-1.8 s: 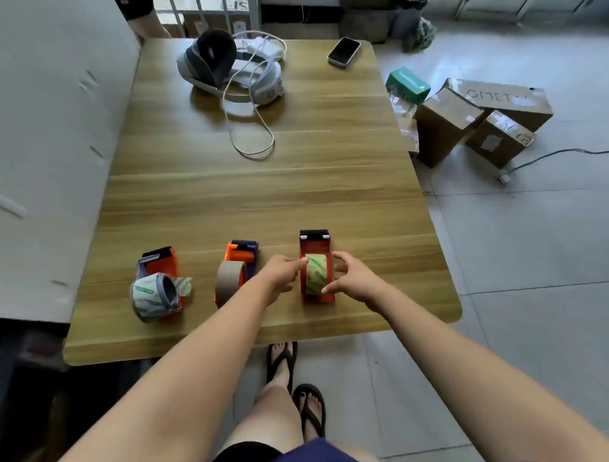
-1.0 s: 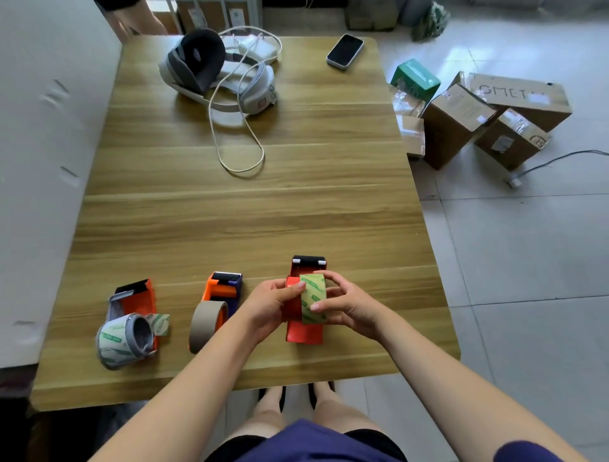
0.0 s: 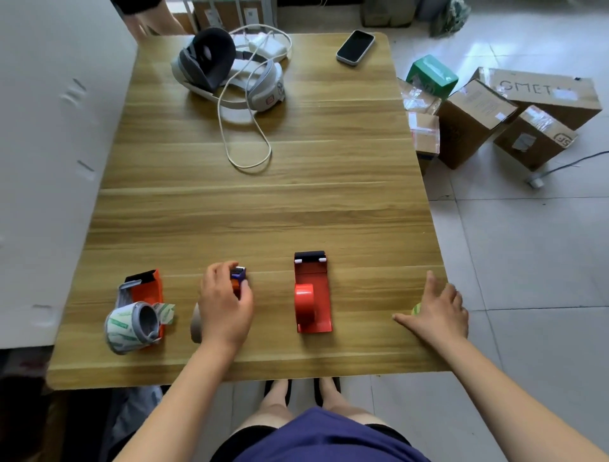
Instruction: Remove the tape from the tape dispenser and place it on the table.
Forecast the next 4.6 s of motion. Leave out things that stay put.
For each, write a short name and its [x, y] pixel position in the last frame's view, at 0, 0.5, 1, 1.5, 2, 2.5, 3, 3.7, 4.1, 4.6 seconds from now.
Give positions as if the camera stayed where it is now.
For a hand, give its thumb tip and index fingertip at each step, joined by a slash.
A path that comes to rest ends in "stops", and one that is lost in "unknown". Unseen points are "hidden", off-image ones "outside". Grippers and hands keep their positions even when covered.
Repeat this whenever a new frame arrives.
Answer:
orange and blue tape dispenser: [228, 297] [229, 301] [267, 250] [302, 246] [244, 278] [243, 303] stops
grey and orange tape dispenser: [141, 306] [141, 306] [141, 306] [141, 306] [141, 306] [141, 306] [141, 306] [143, 302] [252, 233] [317, 235]
green printed tape roll: [419, 311] [431, 323] stops
brown tape roll: [202, 322] [231, 311] [268, 261] [299, 255] [366, 247] [403, 263] [409, 267] stops
white tape roll with green print: [131, 327] [131, 327] [131, 327] [131, 327] [131, 327] [131, 327] [131, 327] [132, 305] [246, 239] [319, 233]
left hand: [244, 281]/[234, 263] [212, 297]/[226, 306] [247, 239]/[270, 243] [284, 222]/[303, 233] [238, 270]/[245, 268] [236, 315]/[234, 304] [166, 288]/[165, 285] [124, 286]/[137, 293] [250, 228]/[257, 225] [304, 210]/[326, 219]
right hand: [391, 312]/[436, 271] [292, 271]/[294, 266] [292, 242]/[287, 247] [298, 256]/[304, 226] [346, 255]/[377, 217] [383, 269]/[416, 244] [348, 242]/[376, 223] [205, 286]/[210, 277] [251, 237]/[253, 222] [320, 245]/[319, 217]

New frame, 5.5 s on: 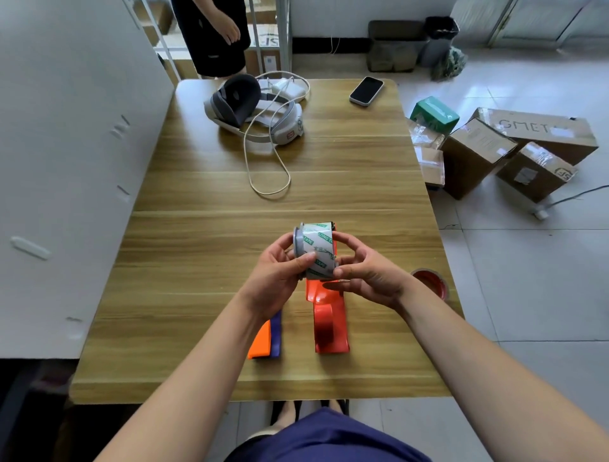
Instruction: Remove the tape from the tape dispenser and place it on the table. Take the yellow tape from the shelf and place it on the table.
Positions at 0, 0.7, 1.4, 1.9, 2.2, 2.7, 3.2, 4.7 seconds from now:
grey and orange tape dispenser: [315, 259] [279, 241] [203, 305] stops
white tape roll with green print: [317, 251] [350, 240] [405, 239] [406, 249] stops
left hand: [322, 260]/[319, 232] [277, 225]/[271, 224] [194, 314]/[189, 312] [233, 242]/[225, 230] [249, 185]/[245, 171] outside unknown
right hand: [333, 282]/[321, 235] [349, 248]/[351, 229] [391, 250]/[412, 228] [373, 233]/[404, 222] [353, 187]/[367, 184] [126, 137]/[155, 125] unknown

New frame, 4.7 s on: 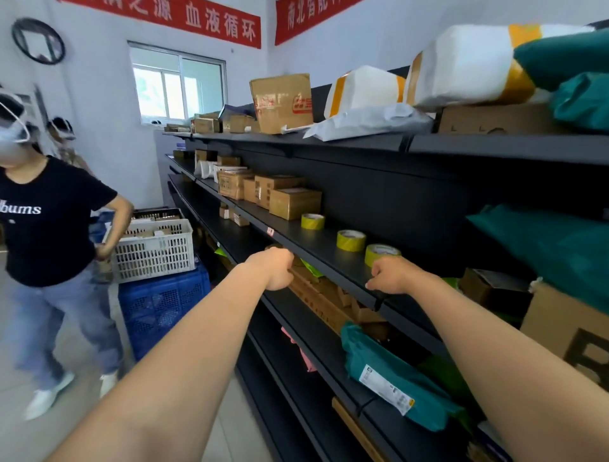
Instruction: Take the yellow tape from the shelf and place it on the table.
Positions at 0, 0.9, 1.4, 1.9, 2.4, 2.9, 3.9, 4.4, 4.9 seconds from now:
yellow tape roll: [383, 255] [383, 255] [372, 246] [365, 247] [392, 297] hidden hidden hidden hidden
yellow tape roll: [351, 240] [351, 240] [350, 240] [345, 243] [380, 263] outside hidden hidden hidden
yellow tape roll: [312, 221] [312, 221] [311, 218] [324, 217] [369, 230] outside hidden hidden hidden
left hand: [291, 274]/[290, 267] [303, 219]/[309, 217] [309, 227]/[317, 216] [324, 224]/[324, 223] [365, 240]/[360, 239] outside unknown
right hand: [365, 282]/[382, 283] [356, 243]/[377, 232] [350, 245]/[359, 230] [329, 245]/[354, 245] [355, 266]/[389, 280] outside unknown

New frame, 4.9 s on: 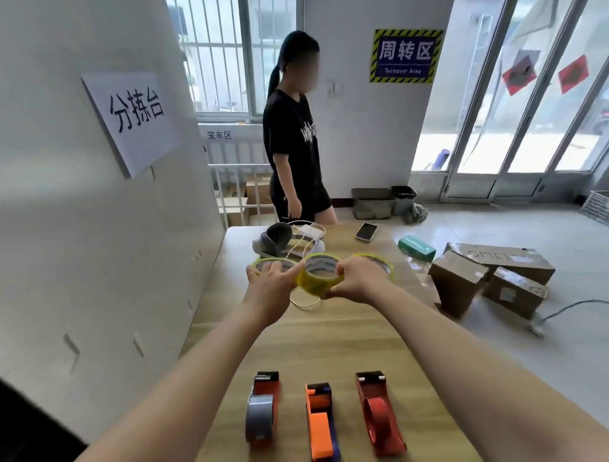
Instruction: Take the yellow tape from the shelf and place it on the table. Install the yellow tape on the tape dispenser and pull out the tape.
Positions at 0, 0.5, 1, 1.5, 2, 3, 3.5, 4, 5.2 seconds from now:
yellow tape roll: [372, 268] [362, 287] [349, 310] [346, 317] [355, 315] [377, 363] [385, 364] [414, 383] [397, 392]
yellow tape roll: [320, 273] [326, 296] [320, 320] [316, 325] stops
yellow tape roll: [272, 271] [288, 297] [287, 321] [284, 326] stops
left hand: [285, 277]/[303, 252] [300, 304]/[310, 286] [288, 346]/[301, 326] [294, 343]/[300, 321] [335, 318]/[336, 320] [370, 394]/[374, 384] [369, 370]/[380, 362] [385, 385]/[380, 365] [368, 401]/[376, 403]
right hand: [320, 295]/[340, 287] [327, 314]/[338, 304] [325, 332]/[330, 326] [339, 334]/[326, 314] [365, 334]/[357, 320] [376, 341]/[368, 337] [401, 357]/[401, 351] [421, 370]/[419, 362] [402, 396]/[407, 384]

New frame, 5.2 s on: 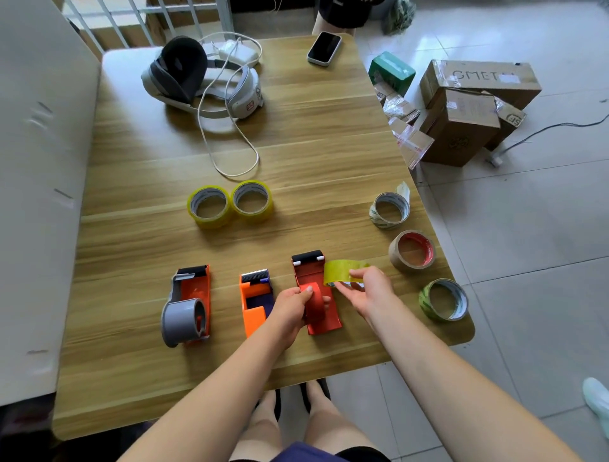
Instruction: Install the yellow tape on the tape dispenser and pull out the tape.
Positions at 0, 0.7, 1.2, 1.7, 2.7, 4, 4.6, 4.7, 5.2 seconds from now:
red tape dispenser: [316, 292] [314, 290] [312, 289] [307, 284] [306, 286] [294, 281] [269, 282] [267, 279] [280, 248]
yellow tape roll: [345, 272] [339, 281] [310, 290] [308, 292] [302, 293] [283, 294] [250, 293] [245, 287] [262, 247]
left hand: [311, 288]/[319, 291] [308, 279]/[314, 286] [294, 268]/[317, 276] [293, 270]/[320, 278] [306, 282]/[307, 281] [282, 269]/[275, 295] [254, 256]/[249, 287] [246, 266]/[241, 284] [258, 220]/[267, 238]
right hand: [350, 279]/[358, 264] [334, 269]/[335, 271] [310, 277]/[308, 274] [312, 312]/[306, 278] [305, 239]/[305, 241] [325, 214]/[322, 212] [327, 215]/[321, 212] [331, 214]/[326, 210] [308, 296]/[301, 294]

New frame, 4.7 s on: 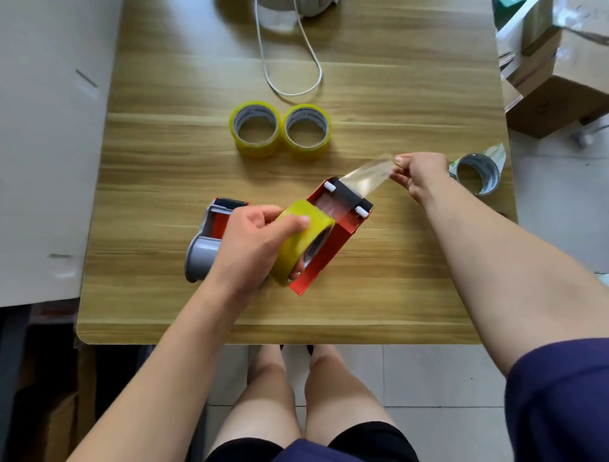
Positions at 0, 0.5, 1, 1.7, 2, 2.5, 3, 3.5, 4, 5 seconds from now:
red tape dispenser: [325, 235] [350, 200] [382, 262] [387, 255] [385, 257] [372, 262] stops
orange and blue tape dispenser: [297, 254] [297, 254] [297, 254] [297, 254] [297, 254] [275, 250] [273, 255] [265, 218] [262, 185] [286, 223]
yellow tape roll: [302, 242] [331, 196] [375, 242] [390, 265] [387, 267] [375, 275] stops
yellow tape roll: [306, 131] [306, 131] [306, 131] [306, 131] [306, 131] [306, 131] [306, 131] [313, 148] [308, 183] [302, 220]
left hand: [309, 216]/[298, 238] [332, 159]/[341, 185] [374, 210]/[385, 225] [399, 258]/[398, 259] [399, 257]/[394, 258] [275, 246]/[256, 237] [280, 238]/[268, 223] [264, 214]/[252, 195] [266, 195]/[240, 169] [309, 210]/[299, 226]
right hand: [400, 167]/[397, 160] [354, 259]/[349, 255] [357, 311]/[366, 309] [375, 305]/[396, 312] [375, 338]/[368, 342] [296, 296]/[289, 299] [323, 186]/[315, 184] [306, 167]/[305, 156] [305, 213]/[309, 196] [339, 198]/[328, 167]

